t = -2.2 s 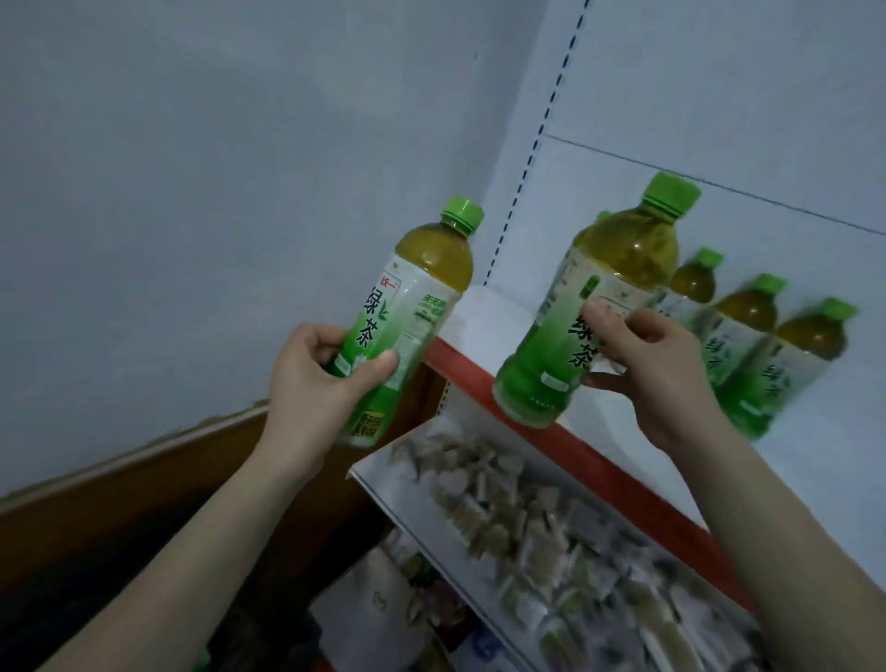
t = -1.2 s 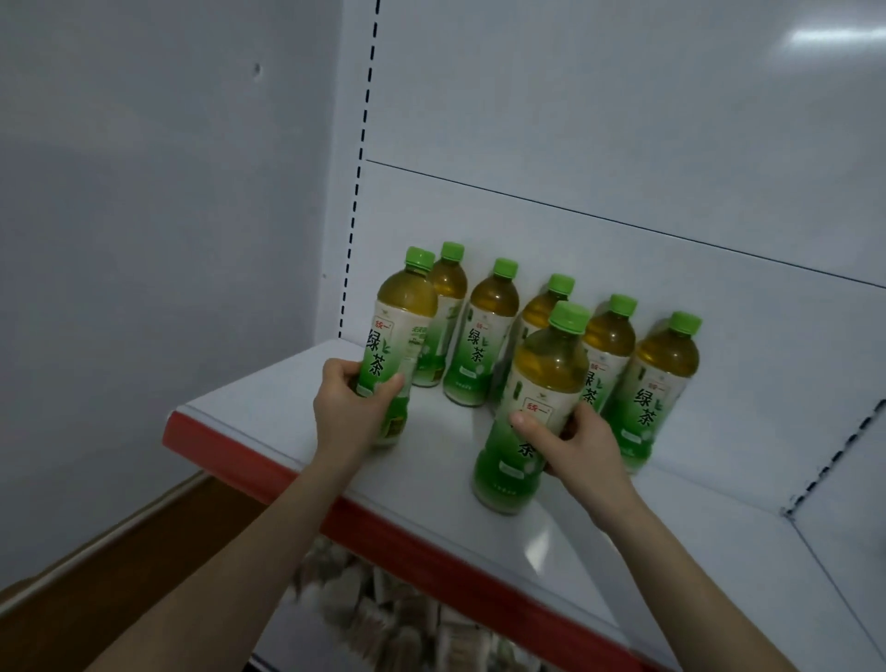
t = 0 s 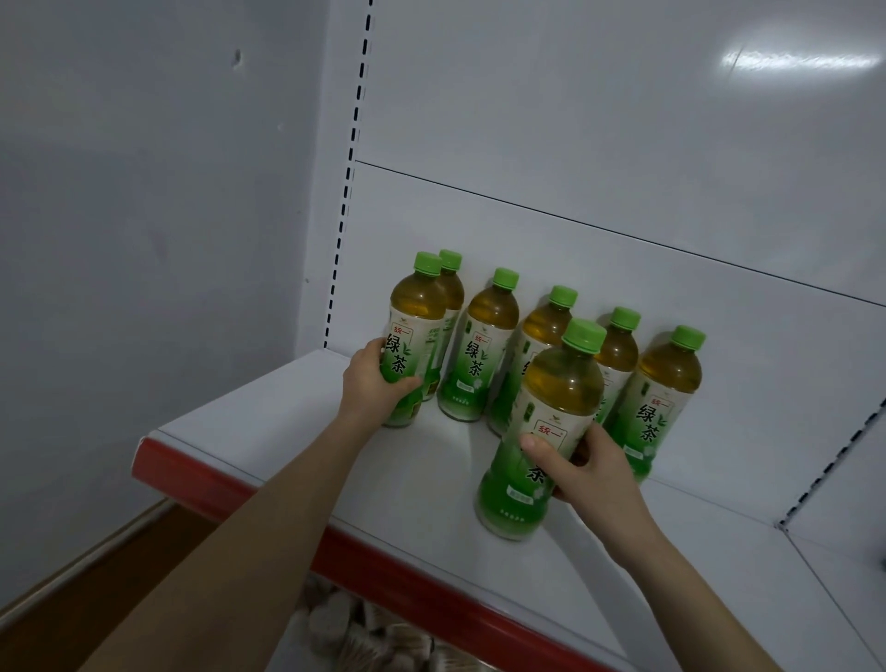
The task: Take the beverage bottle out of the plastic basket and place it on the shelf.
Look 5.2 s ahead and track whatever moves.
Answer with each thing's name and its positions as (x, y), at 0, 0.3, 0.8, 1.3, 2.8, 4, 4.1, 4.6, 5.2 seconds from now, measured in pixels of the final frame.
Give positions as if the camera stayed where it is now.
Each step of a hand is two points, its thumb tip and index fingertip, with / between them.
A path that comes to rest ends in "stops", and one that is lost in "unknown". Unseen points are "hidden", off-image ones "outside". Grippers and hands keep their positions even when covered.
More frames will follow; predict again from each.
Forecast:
green tea bottle: (544, 430) (545, 429) (546, 425) (561, 367) (477, 360) hidden hidden hidden hidden
left hand: (422, 377)/(392, 343) (425, 377)/(394, 343) (426, 390)/(413, 361) (532, 474)/(504, 379) (417, 488)/(388, 464) outside unknown
right hand: (521, 440)/(540, 414) (522, 439)/(541, 413) (532, 430)/(543, 412) (576, 373)/(549, 360) (464, 387)/(484, 363) outside outside outside outside

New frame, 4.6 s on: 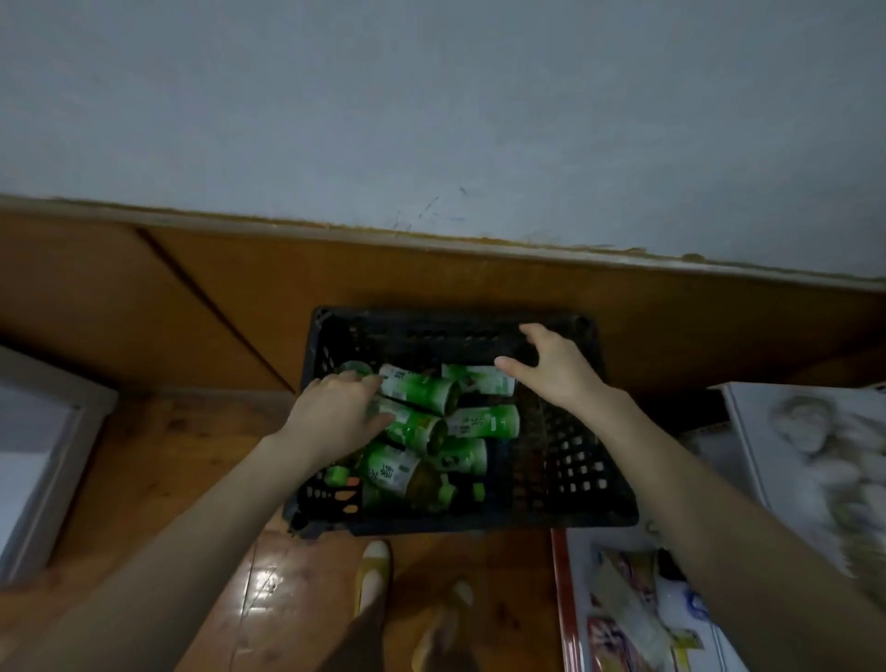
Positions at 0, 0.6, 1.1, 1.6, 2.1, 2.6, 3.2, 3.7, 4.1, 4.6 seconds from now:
green tea bottle: (413, 389) (413, 389) (404, 394) (459, 415) (469, 413) (475, 415) (478, 415) (488, 409) (523, 382) (674, 298)
green tea bottle: (406, 425) (406, 425) (406, 425) (398, 426) (398, 427) (405, 433) (406, 439) (437, 430) (475, 399) (546, 299)
left hand: (395, 413)/(382, 377) (387, 457)/(366, 426) (391, 446)/(370, 424) (434, 437)/(400, 413) (436, 437)/(415, 413) (434, 415)/(392, 417) (430, 416)/(387, 421) (457, 421)/(422, 415) (495, 417)/(467, 386) (560, 331)/(547, 281)
right hand: (494, 359)/(516, 322) (423, 406)/(439, 374) (421, 414)/(434, 387) (479, 452)/(497, 425) (474, 457)/(490, 435) (471, 443)/(486, 428) (473, 445)/(484, 431) (479, 433)/(482, 423) (513, 418)/(514, 396) (620, 365)/(646, 323)

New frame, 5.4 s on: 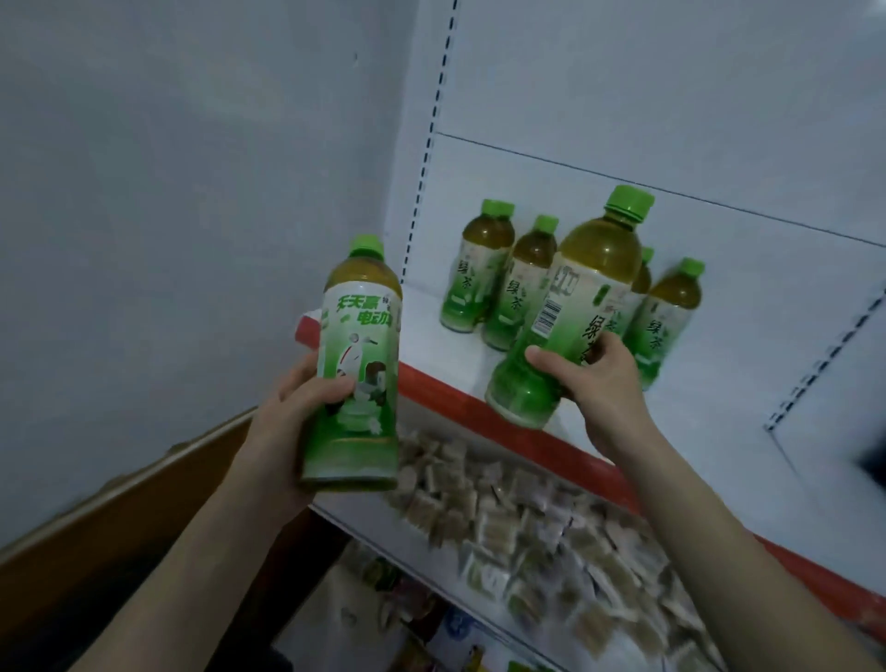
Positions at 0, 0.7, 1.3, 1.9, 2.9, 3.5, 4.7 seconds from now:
green tea bottle: (573, 308) (600, 313) (579, 306) (578, 289) stops
green tea bottle: (356, 367) (514, 308) (506, 299) (511, 299) (618, 293) (622, 325) (629, 313)
left hand: (372, 397)/(365, 356) (538, 335)/(506, 308) (523, 322)/(500, 302) (528, 327)/(500, 292) (621, 333)/(605, 313) (560, 387)/(530, 358) (556, 379)/(530, 360)
right hand: (526, 349)/(553, 326) (569, 335)/(606, 323) (548, 340)/(583, 326) (583, 309)/(604, 298) (642, 280)/(624, 271) (614, 333)/(630, 311) (619, 345)/(625, 339)

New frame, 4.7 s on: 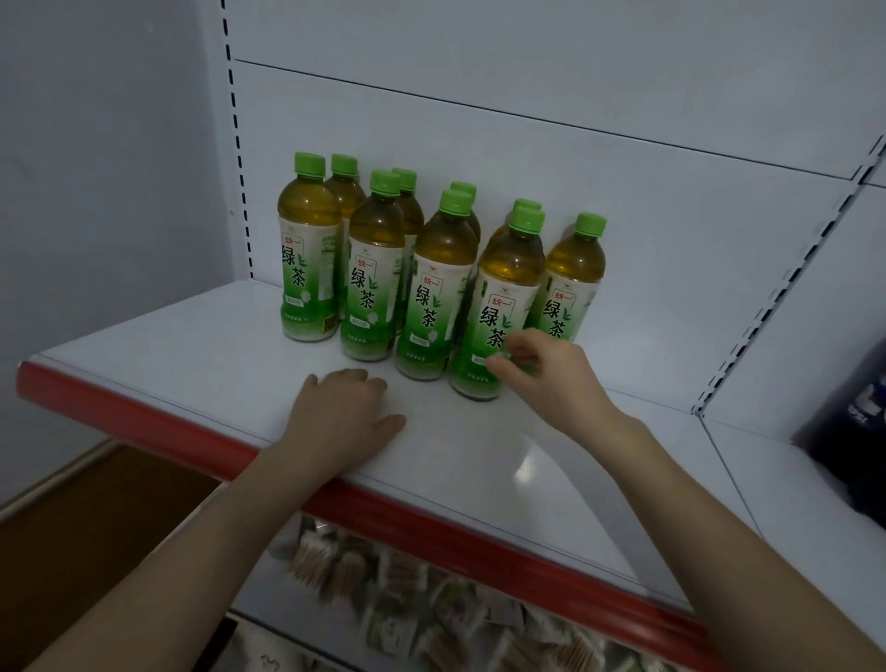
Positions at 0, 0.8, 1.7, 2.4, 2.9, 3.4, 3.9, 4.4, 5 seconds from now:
green tea bottle: hidden hidden outside outside outside outside (342, 389) (574, 331) (572, 347)
green tea bottle: hidden hidden outside outside outside hidden outside (379, 339) (421, 336)
left hand: (410, 411)/(383, 382) outside outside outside outside unknown
right hand: (485, 354)/(498, 341) outside outside outside outside outside (259, 476)/(358, 403) (544, 352)/(592, 337) (550, 403)/(578, 361)

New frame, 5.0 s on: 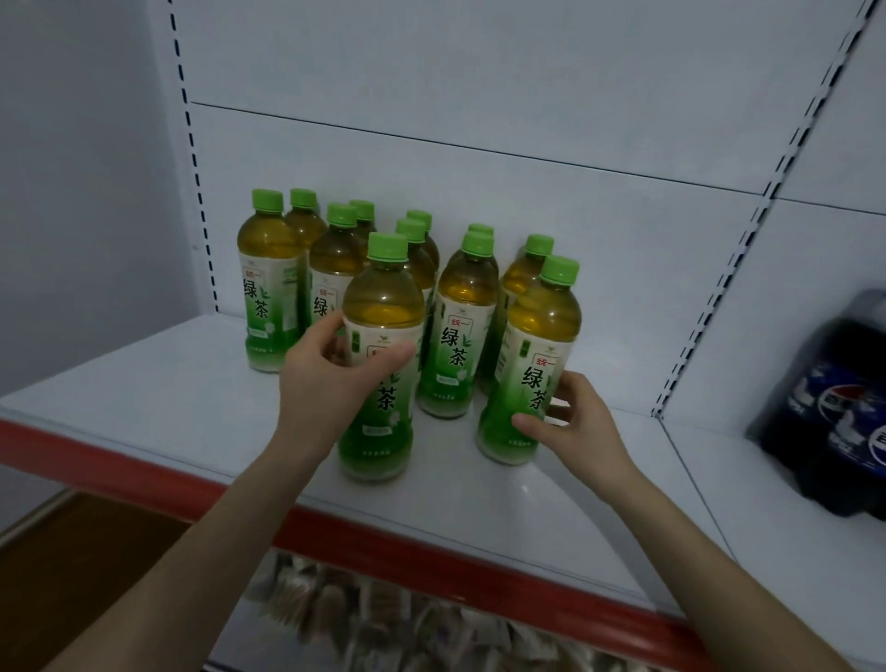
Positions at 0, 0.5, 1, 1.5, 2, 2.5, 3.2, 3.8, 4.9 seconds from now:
green tea bottle: (530, 360) (518, 340) (519, 340) stops
green tea bottle: (379, 359) (387, 363) (388, 363) (402, 366) (280, 334) (218, 302) (225, 299) stops
left hand: (409, 345)/(384, 317) (425, 380)/(386, 318) (407, 424)/(365, 327) (410, 448)/(370, 334) (283, 417)/(259, 320) (159, 399)/(179, 401) (155, 396)/(172, 393) outside outside
right hand: (511, 416)/(538, 374) (499, 384)/(530, 351) (494, 391)/(526, 354) (495, 361)/(498, 351) (288, 361)/(287, 322) (221, 316)/(242, 286) (232, 332)/(264, 315) outside outside

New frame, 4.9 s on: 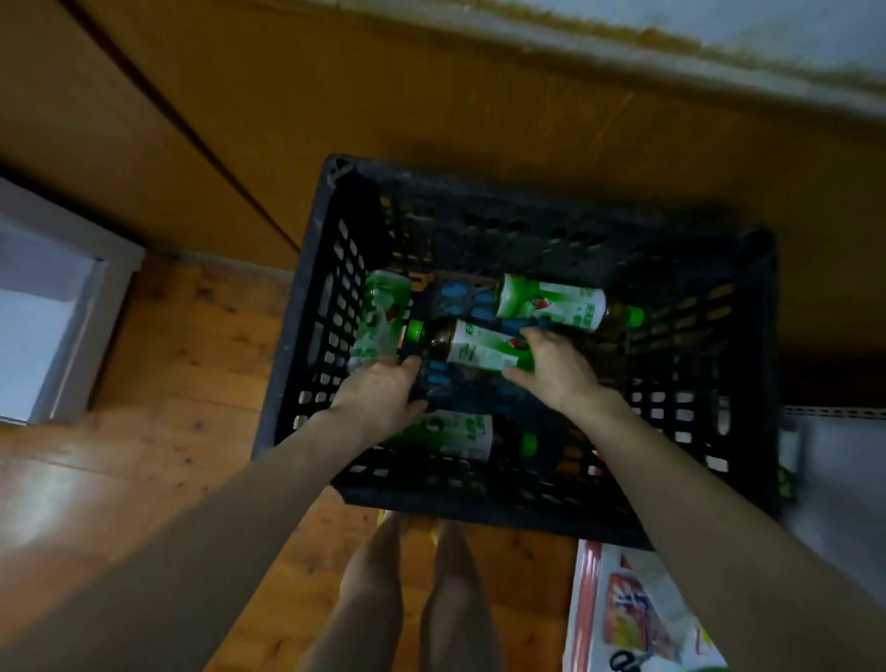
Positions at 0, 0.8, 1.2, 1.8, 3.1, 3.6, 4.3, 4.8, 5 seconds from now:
green tea bottle: (485, 348) (550, 335) (595, 333) hidden hidden hidden hidden hidden hidden
green tea bottle: (457, 435) (458, 437) (476, 400) hidden hidden hidden hidden hidden hidden
left hand: (425, 395)/(416, 352) (458, 439)/(455, 410) (492, 413)/(486, 380) unknown
right hand: (502, 364)/(522, 322) (556, 374)/(569, 334) (588, 376)/(604, 335) unknown

